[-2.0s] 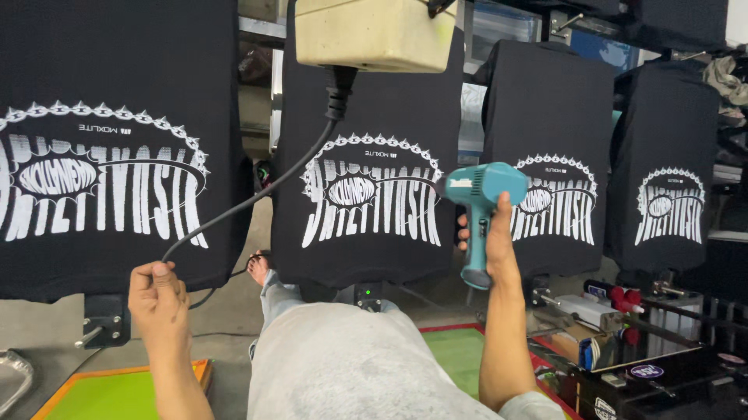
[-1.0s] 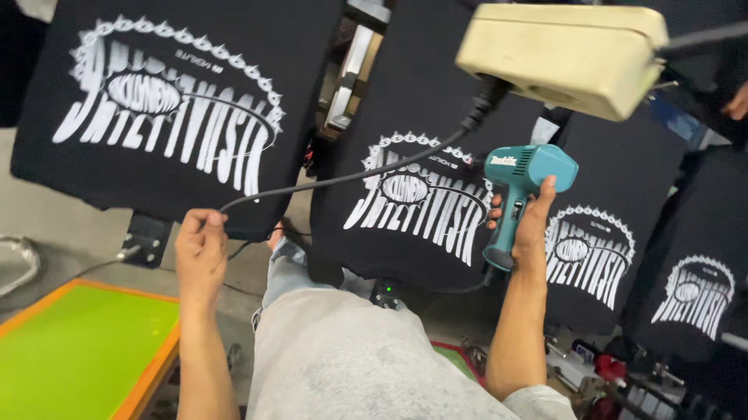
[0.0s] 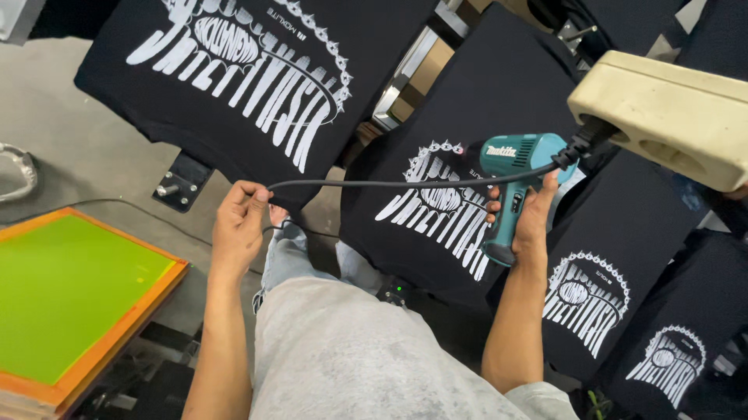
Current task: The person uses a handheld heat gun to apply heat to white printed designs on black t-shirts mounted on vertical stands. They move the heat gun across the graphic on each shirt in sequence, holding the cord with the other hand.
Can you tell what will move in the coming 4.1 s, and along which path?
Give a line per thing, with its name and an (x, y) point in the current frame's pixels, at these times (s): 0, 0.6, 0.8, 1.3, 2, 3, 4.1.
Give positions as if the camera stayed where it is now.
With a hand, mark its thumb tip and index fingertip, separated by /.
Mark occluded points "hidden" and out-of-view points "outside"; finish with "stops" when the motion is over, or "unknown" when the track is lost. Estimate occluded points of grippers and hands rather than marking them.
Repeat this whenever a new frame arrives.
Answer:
teal Makita heat gun: (520, 170) (467, 172) (490, 164) (551, 217) (535, 215) (497, 254) (491, 231)
black power cord: (403, 184) (403, 180) (402, 177) (405, 173) (406, 176) (413, 164) (405, 180)
left hand: (258, 186)/(263, 193) (259, 189)/(264, 196) (258, 191)/(264, 196) (285, 189)/(289, 197) (301, 187)/(303, 195) (294, 193)/(293, 196) (298, 230)/(298, 221)
right hand: (559, 168)/(499, 177) (502, 170)/(446, 182) (511, 167)/(460, 181) (584, 219)/(519, 224) (567, 222)/(503, 216) (509, 255)/(473, 252) (508, 232)/(458, 238)

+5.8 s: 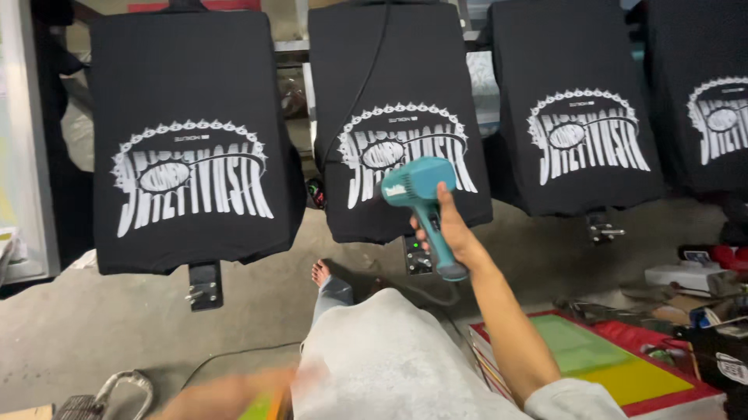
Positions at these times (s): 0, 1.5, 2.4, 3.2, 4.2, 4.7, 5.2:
teal Makita heat gun: (421, 195) (177, 213) (36, 222) (223, 206) (205, 203) (146, 201) (70, 210)
left hand: (177, 418)/(246, 324) (101, 297)/(92, 275) (94, 292)/(78, 270) (109, 275)/(90, 251) (113, 270)/(87, 249) (114, 265)/(84, 245) (110, 272)/(78, 251)
right hand: (445, 185)/(413, 215) (175, 201)/(180, 243) (21, 212)/(60, 255) (227, 193)/(223, 224) (206, 190)/(209, 220) (136, 187)/(157, 216) (53, 194)/(90, 234)

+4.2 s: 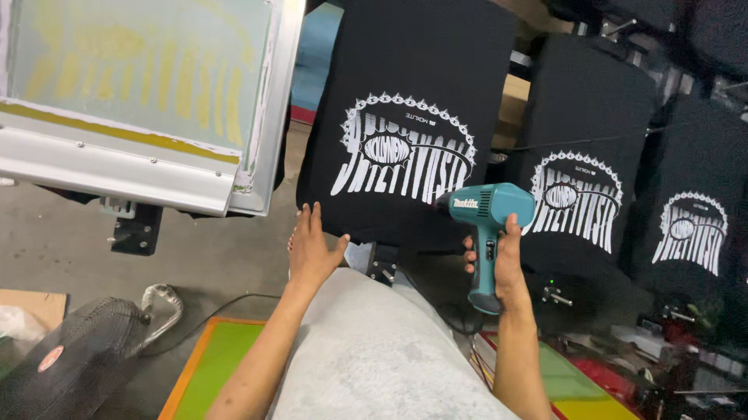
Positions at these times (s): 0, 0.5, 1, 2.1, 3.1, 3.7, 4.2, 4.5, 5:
teal Makita heat gun: (489, 217) (443, 198) (390, 189) (514, 217) (390, 171) (485, 180) (511, 180) (463, 162) (400, 145)
left hand: (348, 238)/(315, 205) (341, 231)/(309, 198) (333, 235)/(300, 202) (356, 225)/(328, 189) (349, 222)/(316, 189) (363, 226)/(329, 191) (365, 229)/(331, 191) (361, 228)/(327, 192) (357, 223)/(324, 184)
right hand: (515, 214)/(470, 228) (464, 192)/(426, 208) (408, 177)/(378, 210) (534, 213)/(491, 227) (405, 159)/(382, 201) (505, 171)/(466, 203) (534, 174)/(491, 199) (485, 150)/(448, 185) (419, 130)/(390, 176)

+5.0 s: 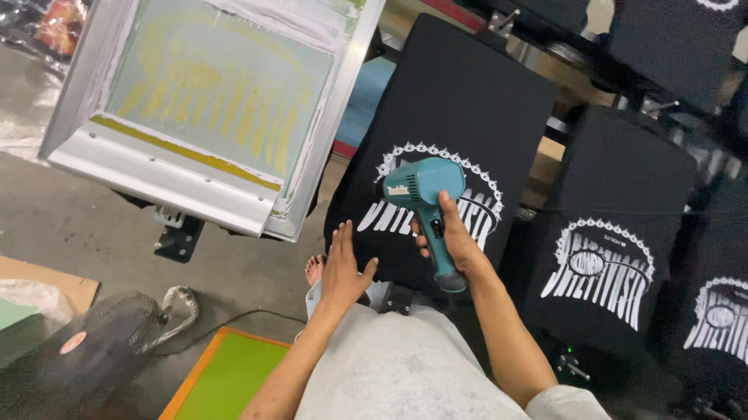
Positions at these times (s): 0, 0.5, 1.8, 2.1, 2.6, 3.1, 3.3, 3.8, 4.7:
teal Makita heat gun: (425, 195) (514, 226) (429, 182) (424, 168) (524, 213) (541, 212) (518, 199) (443, 174) (539, 208)
left hand: (375, 260)/(348, 219) (381, 254)/(355, 211) (384, 249)/(350, 208) (381, 255)/(347, 214) (389, 251)/(363, 206) (391, 250)/(363, 206) (390, 252)/(361, 208) (385, 251)/(353, 208) (393, 258)/(364, 217)
right hand: (445, 185)/(412, 222) (530, 222)/(488, 248) (441, 174)/(420, 211) (436, 163)/(411, 200) (539, 208)/(500, 236) (563, 208)/(515, 230) (538, 193)/(494, 225) (463, 167)/(431, 195) (558, 205)/(512, 224)

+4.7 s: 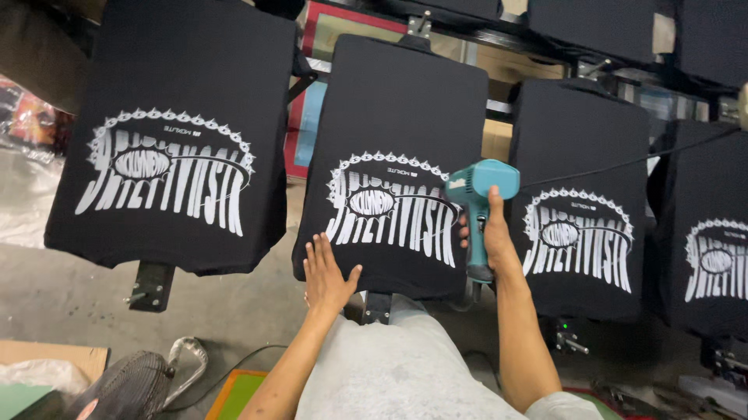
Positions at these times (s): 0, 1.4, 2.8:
teal Makita heat gun: (480, 192) (435, 150) (383, 148)
left hand: (358, 268)/(322, 234) (337, 159)/(313, 131) (308, 156)/(271, 132)
right hand: (494, 185)/(461, 213) (453, 141)/(422, 170) (396, 145)/(364, 181)

